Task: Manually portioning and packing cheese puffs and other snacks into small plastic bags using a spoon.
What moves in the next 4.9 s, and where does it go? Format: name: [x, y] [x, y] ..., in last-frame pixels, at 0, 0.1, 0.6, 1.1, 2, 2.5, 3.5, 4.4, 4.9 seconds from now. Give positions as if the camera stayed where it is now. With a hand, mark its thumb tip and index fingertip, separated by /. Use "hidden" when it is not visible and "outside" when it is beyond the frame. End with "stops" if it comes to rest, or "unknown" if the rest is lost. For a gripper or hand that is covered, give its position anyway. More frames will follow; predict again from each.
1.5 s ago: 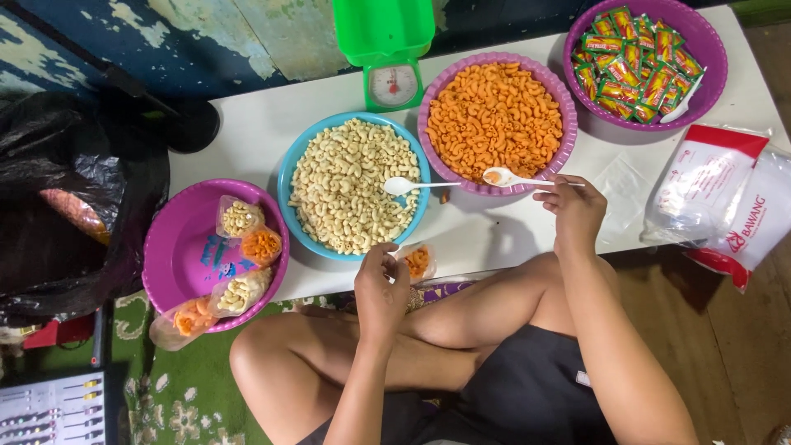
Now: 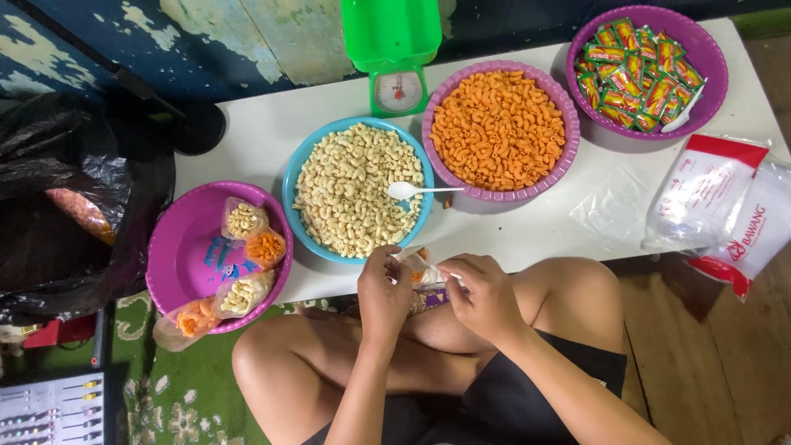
white plastic spoon: [433, 267] [434, 267] [443, 268] [437, 267] [428, 265] [500, 219] [539, 174] [538, 178] [483, 224]
left hand: [402, 267]/[400, 251] [403, 266]/[401, 251] [406, 269]/[406, 253] [402, 269]/[402, 252] [402, 267]/[399, 251] [394, 248]/[389, 235] [396, 252]/[389, 242] stops
right hand: [447, 273]/[433, 271] [445, 273]/[432, 270] [454, 271]/[445, 271] [450, 272]/[439, 270] [438, 270]/[427, 268] [541, 221]/[529, 216] [563, 179]/[556, 173] [574, 181]/[566, 175] [524, 217]/[515, 213]

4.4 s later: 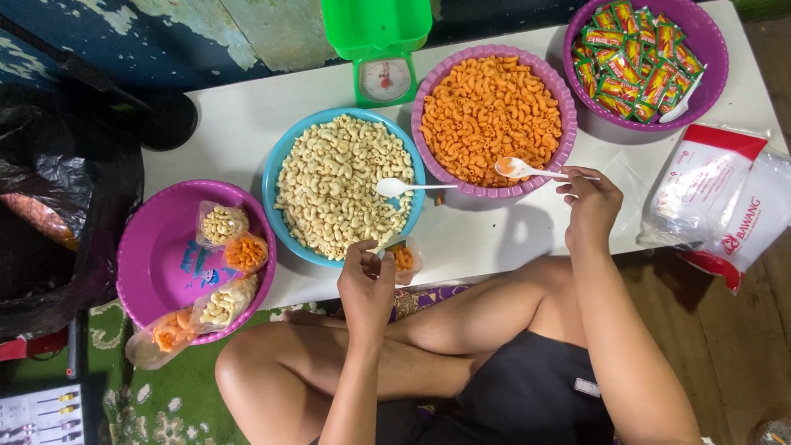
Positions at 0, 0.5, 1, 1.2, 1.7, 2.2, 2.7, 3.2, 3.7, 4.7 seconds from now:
white plastic spoon: [534, 172] [478, 224] [418, 267] [417, 269] [423, 256] [421, 263] [431, 253] [465, 243] [480, 269] [486, 278]
left hand: [384, 258]/[376, 245] [381, 257]/[374, 244] [384, 260]/[381, 243] [384, 260]/[381, 245] [386, 261]/[384, 247] [384, 262]/[382, 248] [383, 263]/[380, 249] [362, 269]/[357, 258] [354, 307]/[348, 297] [372, 311]/[368, 298]
right hand: [571, 176]/[563, 169] [521, 217]/[511, 212] [433, 265]/[417, 266] [429, 267]/[415, 268] [439, 256]/[427, 255] [428, 262]/[415, 263] [452, 253]/[439, 252] [508, 246]/[494, 245] [524, 281]/[513, 272] [529, 287]/[519, 279]

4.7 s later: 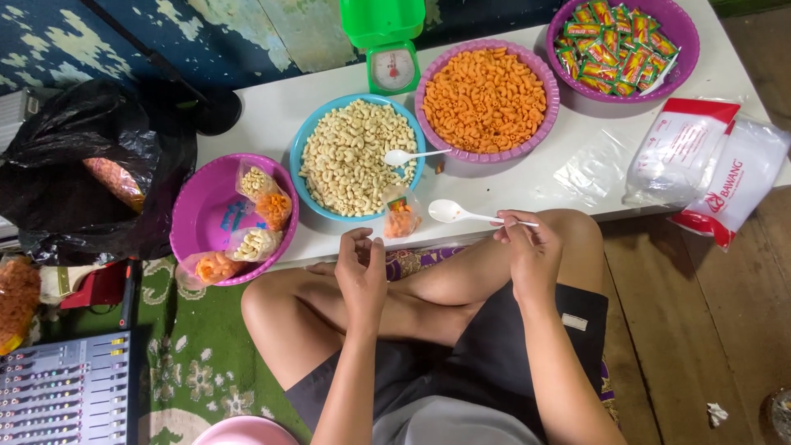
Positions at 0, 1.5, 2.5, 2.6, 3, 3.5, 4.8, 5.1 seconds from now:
white plastic spoon: [471, 215] [495, 132] [426, 181] [440, 174] [513, 117] [509, 107] [409, 201] [406, 200]
left hand: [374, 243]/[371, 233] [379, 176]/[375, 168] [371, 209]/[367, 197] [379, 202]/[376, 190] [450, 128]/[446, 118] [467, 100]/[472, 90] [391, 202]/[381, 195] [385, 208]/[383, 199]
right hand: [508, 221]/[499, 214] [527, 137]/[521, 132] [458, 191]/[445, 186] [472, 182]/[459, 178] [539, 128]/[530, 120] [534, 117]/[528, 111] [429, 200]/[416, 204] [422, 201]/[409, 205]

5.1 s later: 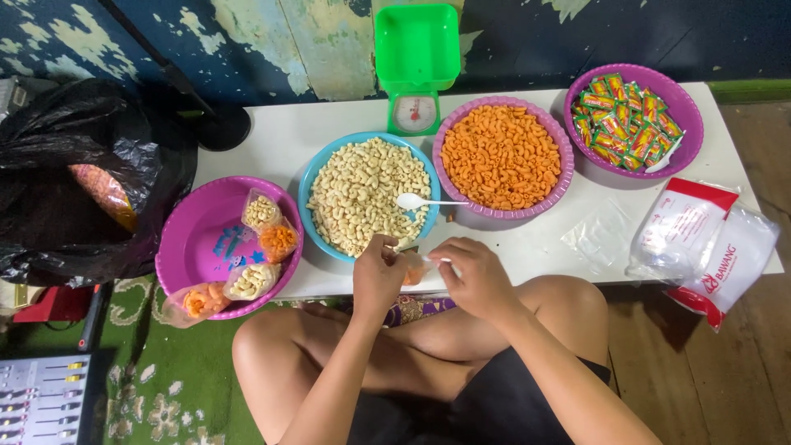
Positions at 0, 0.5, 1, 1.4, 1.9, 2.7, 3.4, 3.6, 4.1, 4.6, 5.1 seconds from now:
white plastic spoon: [428, 260] [517, 192] [509, 201] stops
small clear bag of orange cheese puffs: [413, 268] [413, 264] [416, 275] [427, 306] [475, 316] [463, 322] [455, 317] [453, 319] [452, 320] [444, 318] [459, 322]
left hand: [399, 259]/[396, 246] [399, 261]/[394, 248] [402, 270]/[404, 251] [400, 281]/[401, 258] [467, 308]/[477, 288] [446, 305]/[436, 344] [452, 309]/[460, 325] [448, 316]/[439, 333] [448, 315]/[446, 332] [446, 308]/[453, 320] [458, 316]/[444, 341]
right hand: [440, 258]/[427, 262] [538, 205]/[534, 196] [451, 278]/[446, 250] [450, 305]/[448, 309] [480, 304]/[485, 308] [498, 296]/[474, 293] [472, 301]/[455, 291] [461, 305]/[455, 277] [459, 310]/[447, 287] [453, 313]/[447, 282] [481, 304]/[457, 289]

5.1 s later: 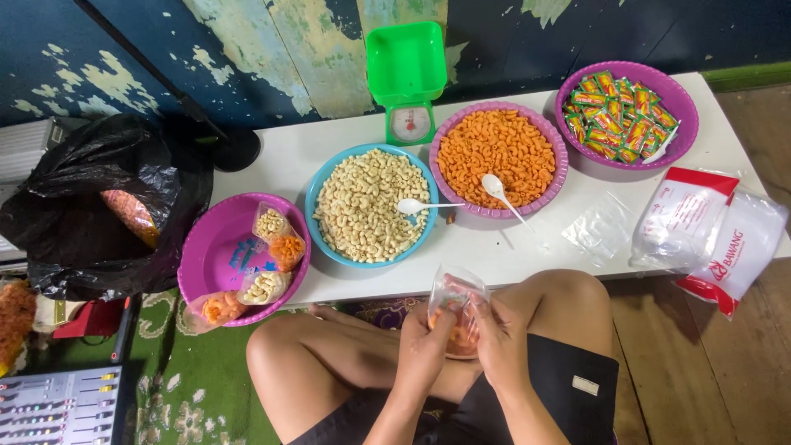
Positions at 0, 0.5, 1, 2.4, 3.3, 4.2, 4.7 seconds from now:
small clear bag of orange cheese puffs: [457, 316] [453, 320] [454, 319] [445, 319] [410, 274] [426, 261] [424, 257]
left hand: [453, 309]/[441, 333] [447, 307]/[445, 332] [447, 305]/[447, 329] [423, 303]/[436, 327] [385, 256]/[404, 251] [417, 246]/[408, 240] [414, 257]/[410, 243]
right hand: [474, 296]/[453, 283] [459, 307]/[451, 274] [465, 300]/[455, 281] [458, 311]/[452, 291] [430, 280]/[429, 279] [438, 268]/[438, 269] [435, 253]/[439, 258]

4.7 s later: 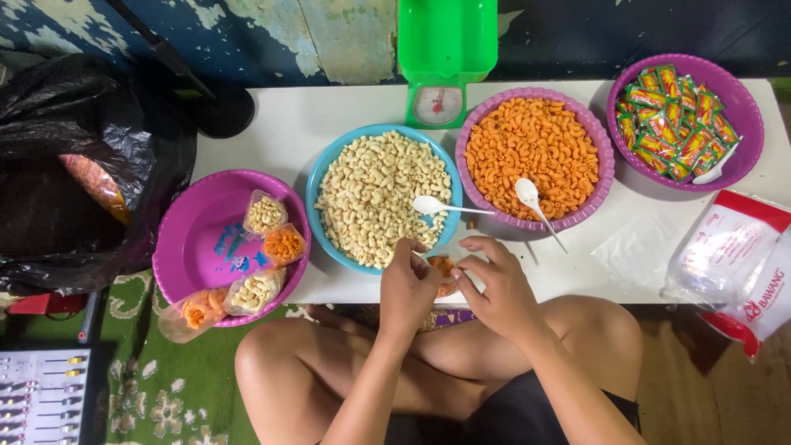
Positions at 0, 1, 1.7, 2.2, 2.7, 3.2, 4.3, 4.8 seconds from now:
white plastic spoon: [538, 209] [537, 208] [547, 199] [545, 210] [477, 245] [455, 264] [440, 267] [438, 295]
small clear bag of orange cheese puffs: [442, 273] [433, 272] [432, 269] [432, 270] [430, 276] [429, 283] [433, 280] [431, 295]
left hand: [431, 273]/[426, 254] [417, 256]/[412, 255] [406, 258]/[406, 259] [404, 258]/[405, 259] [399, 267]/[402, 269] [390, 274]/[396, 276] [417, 265]/[420, 262] [414, 299]/[415, 288]
right hand: [455, 270]/[459, 276] [554, 231]/[554, 227] [560, 218]/[557, 210] [566, 233]/[561, 223] [511, 266]/[499, 256] [489, 275]/[473, 265] [453, 268]/[441, 266] [452, 304]/[445, 300]

